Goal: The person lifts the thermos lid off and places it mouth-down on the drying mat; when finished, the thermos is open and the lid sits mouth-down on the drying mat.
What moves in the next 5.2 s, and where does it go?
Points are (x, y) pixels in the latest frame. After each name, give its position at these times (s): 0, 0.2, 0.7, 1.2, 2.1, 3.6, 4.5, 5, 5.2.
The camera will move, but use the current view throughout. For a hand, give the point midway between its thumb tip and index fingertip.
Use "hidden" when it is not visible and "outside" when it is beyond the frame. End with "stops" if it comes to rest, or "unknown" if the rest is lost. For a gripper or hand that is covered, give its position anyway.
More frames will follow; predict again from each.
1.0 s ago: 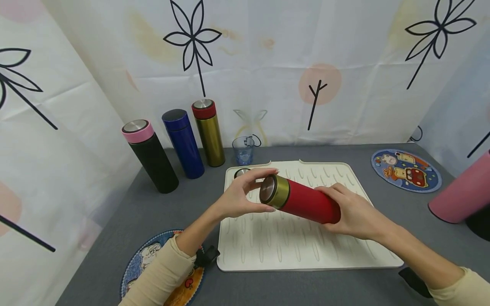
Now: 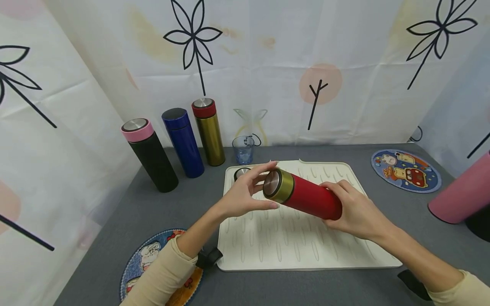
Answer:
red thermos body: (314, 199) (313, 200) (313, 197) (312, 196) (314, 195) (316, 185) (341, 177) (344, 179) (346, 179)
gold lid with steel top: (277, 185) (277, 186) (276, 181) (278, 178) (280, 176) (275, 165) (278, 178) stops
left hand: (276, 184) (275, 184) (275, 176) (277, 175) (278, 176) (276, 164) (280, 177) stops
right hand: (322, 206) (322, 206) (321, 204) (322, 204) (324, 203) (337, 193) (354, 193) (358, 196) (359, 196)

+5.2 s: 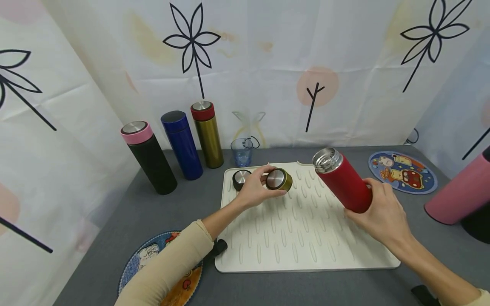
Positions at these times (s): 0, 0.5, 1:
red thermos body: (343, 180) (360, 182) (386, 188)
right hand: (357, 197) (366, 194) (387, 199)

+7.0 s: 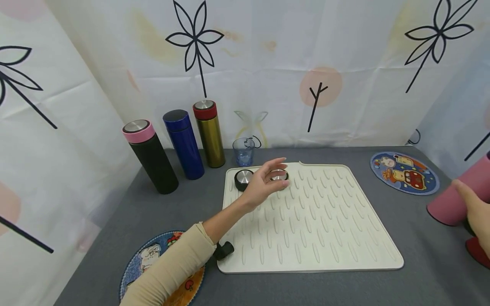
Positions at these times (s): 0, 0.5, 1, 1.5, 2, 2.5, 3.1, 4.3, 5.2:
pink thermos body: (461, 195) (461, 195) (461, 195) (460, 193) (456, 192) (455, 189) (438, 186) (394, 196) (358, 201)
all-black lid: hidden hidden hidden (485, 155) (475, 152) (469, 151) (430, 156) (343, 181) (307, 191)
left hand: (285, 171) (286, 173) (287, 175) (287, 175) (285, 174) (283, 174) (281, 175) (289, 178) (308, 192)
right hand: outside outside outside (488, 177) (480, 176) (475, 180) (437, 173) (366, 190) (330, 200)

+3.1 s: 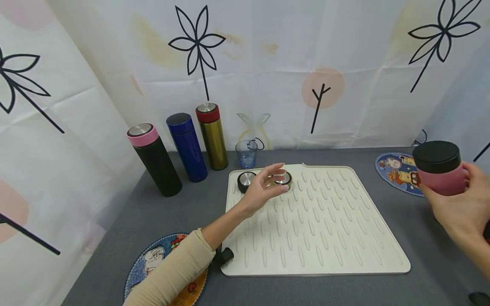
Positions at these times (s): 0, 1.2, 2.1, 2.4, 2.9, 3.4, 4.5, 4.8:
pink thermos body: (446, 187) (398, 198) (362, 203) stops
all-black lid: (436, 156) (346, 183) (309, 193) (306, 195) (305, 192) (306, 195) stops
left hand: (283, 176) (292, 180) (310, 193) (310, 195) (307, 186) (309, 196) stops
right hand: (444, 174) (370, 191) (333, 202) (329, 202) (328, 199) (331, 201) stops

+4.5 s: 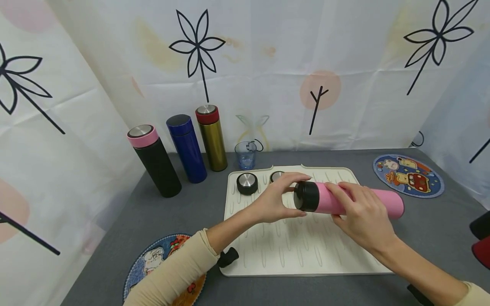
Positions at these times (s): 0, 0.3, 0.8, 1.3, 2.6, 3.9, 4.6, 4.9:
pink thermos body: (360, 201) (359, 201) (360, 199) (360, 201) (362, 204) (359, 197) (349, 190) (359, 187)
all-black lid: (306, 196) (307, 196) (306, 194) (308, 195) (310, 196) (315, 184) (307, 174) (309, 177)
left hand: (308, 198) (310, 199) (307, 186) (308, 197) (310, 198) (316, 183) (310, 172) (310, 174)
right hand: (331, 201) (331, 202) (331, 200) (332, 201) (334, 204) (339, 197) (349, 193) (363, 190)

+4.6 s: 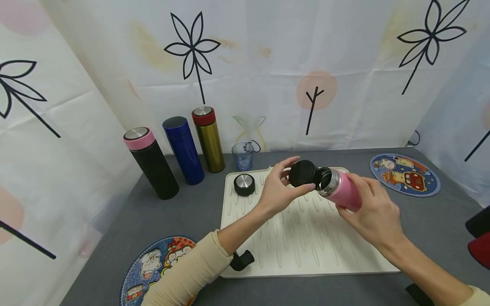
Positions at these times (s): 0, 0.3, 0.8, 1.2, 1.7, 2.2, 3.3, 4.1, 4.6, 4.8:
pink thermos body: (345, 190) (355, 187) (384, 184) (413, 181) (434, 179) (453, 175) (460, 186) stops
all-black lid: (303, 174) (305, 177) (308, 178) stops
left hand: (305, 172) (306, 174) (311, 175) (313, 175) (312, 177) (315, 178) (313, 174) (312, 172) (314, 167) (314, 168)
right hand: (345, 193) (358, 190) (386, 179) (417, 168) (443, 162) (464, 162) (472, 175) stops

